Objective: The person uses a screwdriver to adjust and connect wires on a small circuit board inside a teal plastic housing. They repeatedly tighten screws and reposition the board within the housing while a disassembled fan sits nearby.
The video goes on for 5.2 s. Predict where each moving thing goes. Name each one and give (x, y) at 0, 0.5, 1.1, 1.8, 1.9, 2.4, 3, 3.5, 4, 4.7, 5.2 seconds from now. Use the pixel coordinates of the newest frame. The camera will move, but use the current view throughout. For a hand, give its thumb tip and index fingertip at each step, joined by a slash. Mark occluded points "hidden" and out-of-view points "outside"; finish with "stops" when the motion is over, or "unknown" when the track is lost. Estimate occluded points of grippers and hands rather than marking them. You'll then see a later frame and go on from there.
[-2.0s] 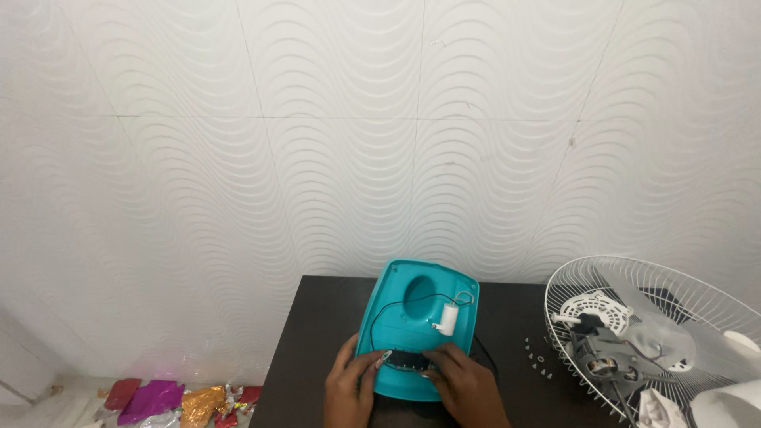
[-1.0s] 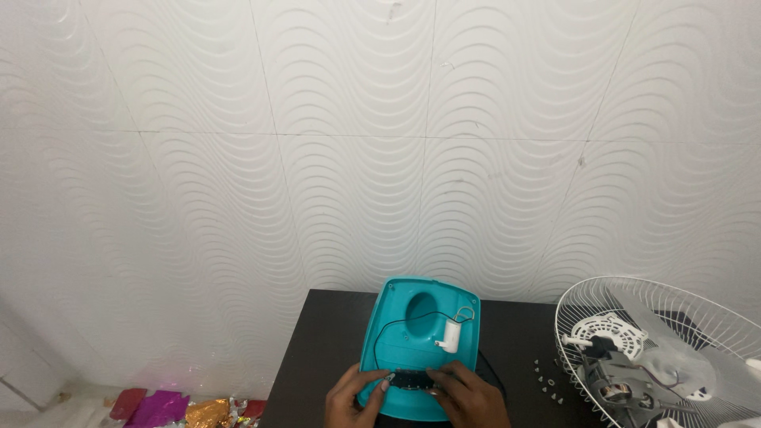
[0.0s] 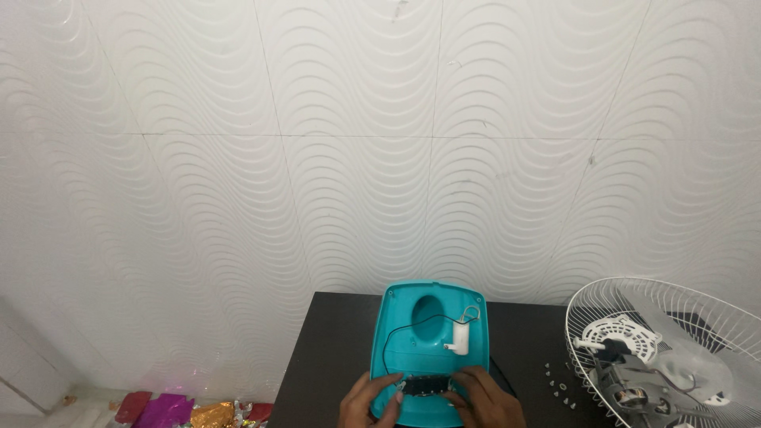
teal plastic fan housing: (430, 351) (434, 352) (436, 355) (440, 356) (439, 357) (439, 360) (442, 360) (441, 358) (439, 358) (447, 361) (438, 352)
black push-button switch board: (426, 385) (427, 392) (424, 399) (428, 396) (427, 398) (429, 402) (433, 403) (436, 398) (431, 402) (449, 396) (455, 392)
yellow-handled screwdriver: hidden hidden hidden (440, 414) (442, 414) (440, 421) (446, 404) hidden hidden hidden (499, 398)
left hand: (399, 397)/(398, 374) (393, 397)/(400, 377) (396, 399)/(389, 350) (400, 405)/(384, 339) (399, 406)/(384, 339) (406, 407)/(381, 341) (410, 410)/(388, 342) (408, 408)/(387, 341) (409, 409)/(381, 339) (432, 419)/(435, 378) (451, 402)/(456, 383)
right hand: (447, 393)/(453, 378) (442, 405)/(447, 384) (436, 418)/(434, 386) (437, 412)/(431, 388) (440, 419)/(432, 391) (443, 414)/(434, 392) (450, 417)/(438, 395) (444, 409)/(443, 388) (447, 421)/(429, 394) (494, 397)/(523, 369) (475, 387)/(469, 378)

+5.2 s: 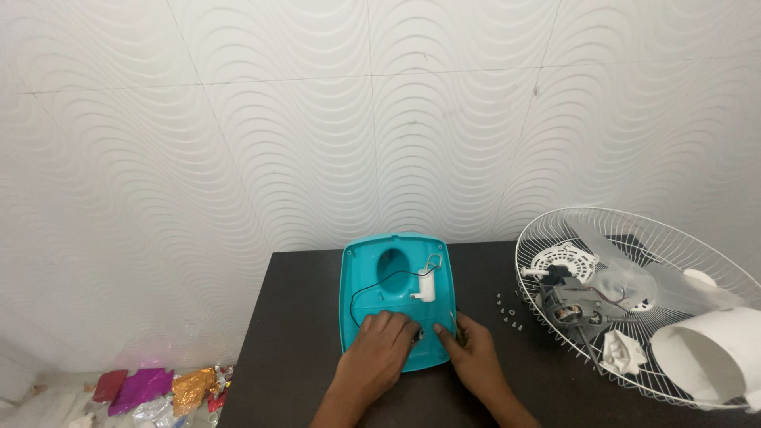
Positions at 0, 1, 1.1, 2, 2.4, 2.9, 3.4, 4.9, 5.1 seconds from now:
teal plastic fan housing: (397, 301) (401, 297) (402, 295) (400, 287) (403, 291) (403, 291) (390, 284) stops
black push-button switch board: (415, 334) (419, 331) (408, 330) (392, 321) (391, 326) (396, 317) stops
yellow-handled screwdriver: (459, 334) (460, 333) (461, 324) (399, 348) hidden hidden hidden hidden hidden
left hand: (412, 344)/(415, 327) (411, 352)/(421, 320) (405, 350)/(396, 309) (367, 306)/(373, 300) (368, 309)/(373, 303) (368, 308)/(371, 301) (363, 305)/(369, 302) (364, 304)/(356, 297) (367, 320)/(337, 294)
right hand: (436, 328)/(432, 321) (438, 324)/(442, 323) (435, 320)/(455, 300) (399, 347)/(401, 314) (408, 336)/(403, 316) (425, 335)/(428, 297) (454, 302)/(450, 294) (432, 326)/(433, 309) (429, 323)/(423, 313)

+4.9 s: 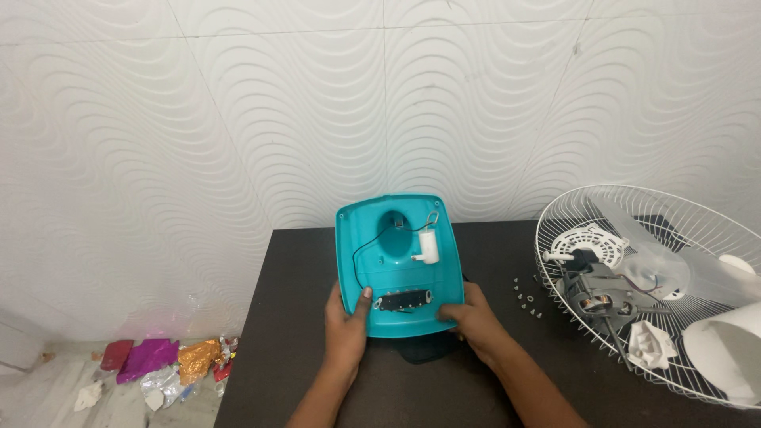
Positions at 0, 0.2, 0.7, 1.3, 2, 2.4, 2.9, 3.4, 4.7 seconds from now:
teal plastic fan housing: (398, 266) (398, 264) (392, 265) (391, 258) (405, 263) (408, 264) (418, 262) stops
black push-button switch board: (403, 301) (403, 301) (413, 297) (412, 306) (429, 320) (423, 298) (427, 298) (415, 301) (420, 301)
yellow-handled screwdriver: hidden hidden hidden (466, 286) (457, 302) (456, 340) hidden hidden hidden
left hand: (369, 287)/(361, 279) (372, 306)/(341, 278) (407, 308)/(413, 288) (414, 315)/(412, 294) (442, 361)/(463, 354) (359, 294)/(345, 265) (397, 320)/(381, 303) (394, 319)/(378, 306) (396, 285)/(384, 275)
right hand: (440, 312)/(441, 294) (437, 310)/(431, 298) (433, 309)/(431, 304) (428, 289)/(433, 278) (430, 308)/(415, 310) (432, 293)/(420, 285) (429, 310)/(436, 287) (425, 315)/(427, 291) (432, 309)/(434, 289)

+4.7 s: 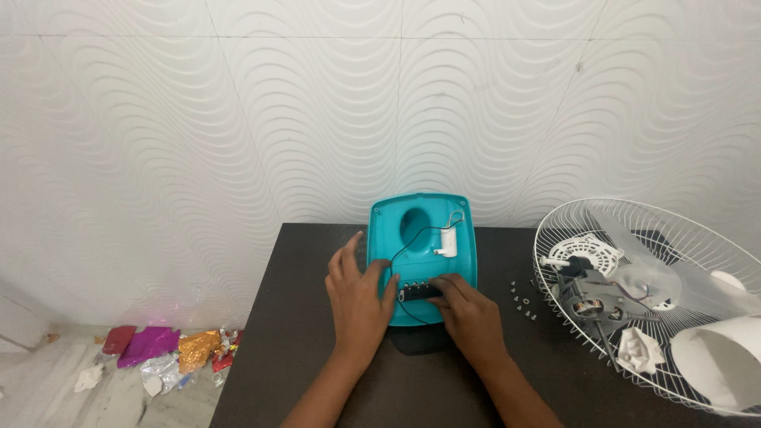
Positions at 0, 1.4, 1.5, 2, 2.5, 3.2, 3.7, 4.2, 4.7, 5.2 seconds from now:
black push-button switch board: (420, 291) (412, 309) (412, 309) (412, 309) (400, 313) (411, 302) (414, 300) (421, 301) (410, 292) (410, 285)
white cylindrical capacitor: (448, 241) (438, 232) (434, 230) (410, 239) (415, 235) stops
thin black wire: (402, 250) (386, 236) (386, 238) (375, 244) (378, 253) (443, 283) (451, 283) (444, 285) (448, 288) (460, 259)
left hand: (398, 276)/(386, 266) (375, 249)/(380, 237) (375, 249)/(381, 238) (370, 251)/(371, 243) (386, 259)/(409, 273) (415, 304)/(405, 281) (407, 317)/(405, 306) (411, 314)/(412, 299) (411, 286)/(408, 274) (410, 285)/(404, 258)
right hand: (431, 301)/(434, 282) (435, 242)/(447, 225) (433, 242)/(438, 221) (423, 267)/(414, 254) (407, 318)/(403, 299) (436, 290)/(436, 292) (436, 286)/(439, 283) (439, 284)/(442, 282) (433, 294)/(434, 290) (439, 290)/(441, 289)

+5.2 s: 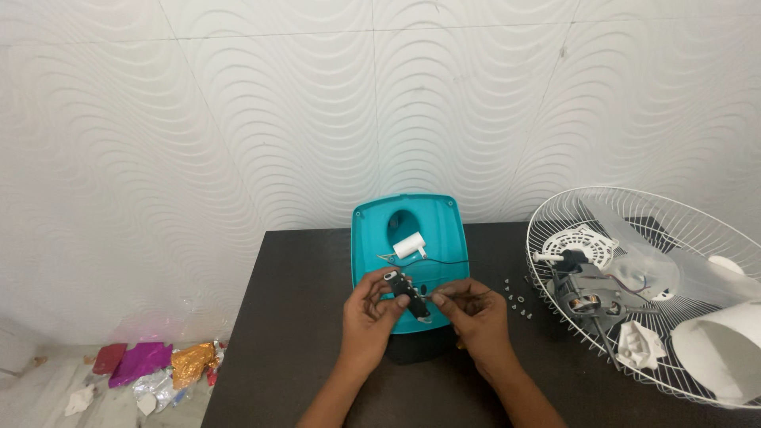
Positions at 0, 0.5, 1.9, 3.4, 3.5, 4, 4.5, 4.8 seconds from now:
black push-button switch board: (407, 296) (401, 297) (415, 307) (420, 314) (420, 314) (421, 313) (427, 307) (427, 309)
thin black wire: (458, 264) (439, 280) (443, 284) (432, 285) (432, 285) (436, 286) (448, 293) (437, 290)
left hand: (407, 296)/(399, 268) (388, 289)/(391, 262) (413, 303)/(406, 274) (414, 304)/(391, 296) (414, 304)/(391, 296) (414, 305)/(394, 292) (417, 311)/(402, 289) (418, 308)/(404, 289)
right hand: (438, 298)/(440, 297) (437, 302)/(439, 304) (457, 285)/(459, 290) (452, 286)/(459, 297) (451, 287)/(458, 297) (432, 306)/(431, 302) (438, 300)/(428, 298) (435, 299)/(435, 295)

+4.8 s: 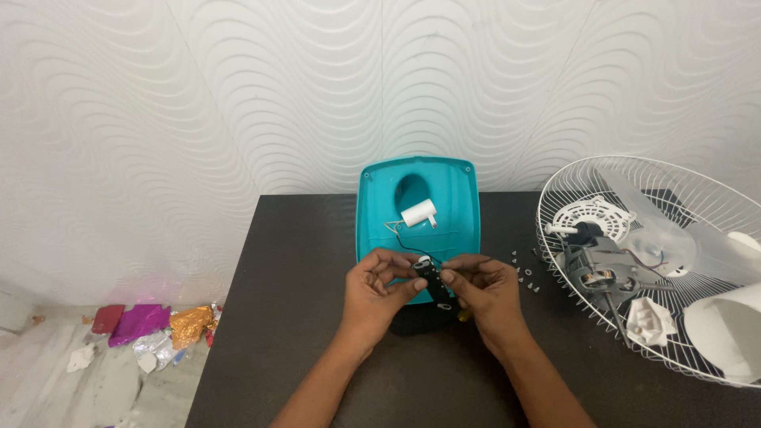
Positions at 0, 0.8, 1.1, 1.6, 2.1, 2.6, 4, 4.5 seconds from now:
black push-button switch board: (434, 283) (411, 279) (396, 271) (385, 271) (407, 234) (408, 270) stops
thin black wire: (445, 264) (449, 259) (443, 265) (442, 259) (449, 225) (446, 254) (445, 255) (439, 257)
yellow-handled screwdriver: (464, 315) (468, 313) (462, 323) (459, 308) (456, 292) (462, 321) (469, 320) (462, 324)
left hand: (424, 282)/(411, 262) (407, 265)/(418, 253) (378, 256)/(395, 240) (374, 252)/(397, 245) (406, 233)/(410, 208) (413, 270)/(406, 248) (430, 297)/(409, 255) (428, 296)/(409, 255)
right hand: (443, 273)/(443, 268) (461, 267)/(460, 264) (449, 280)/(451, 279) (422, 296)/(432, 294) (430, 246)/(439, 246) (429, 275)/(435, 273) (442, 264)/(445, 263) (442, 263)/(442, 266)

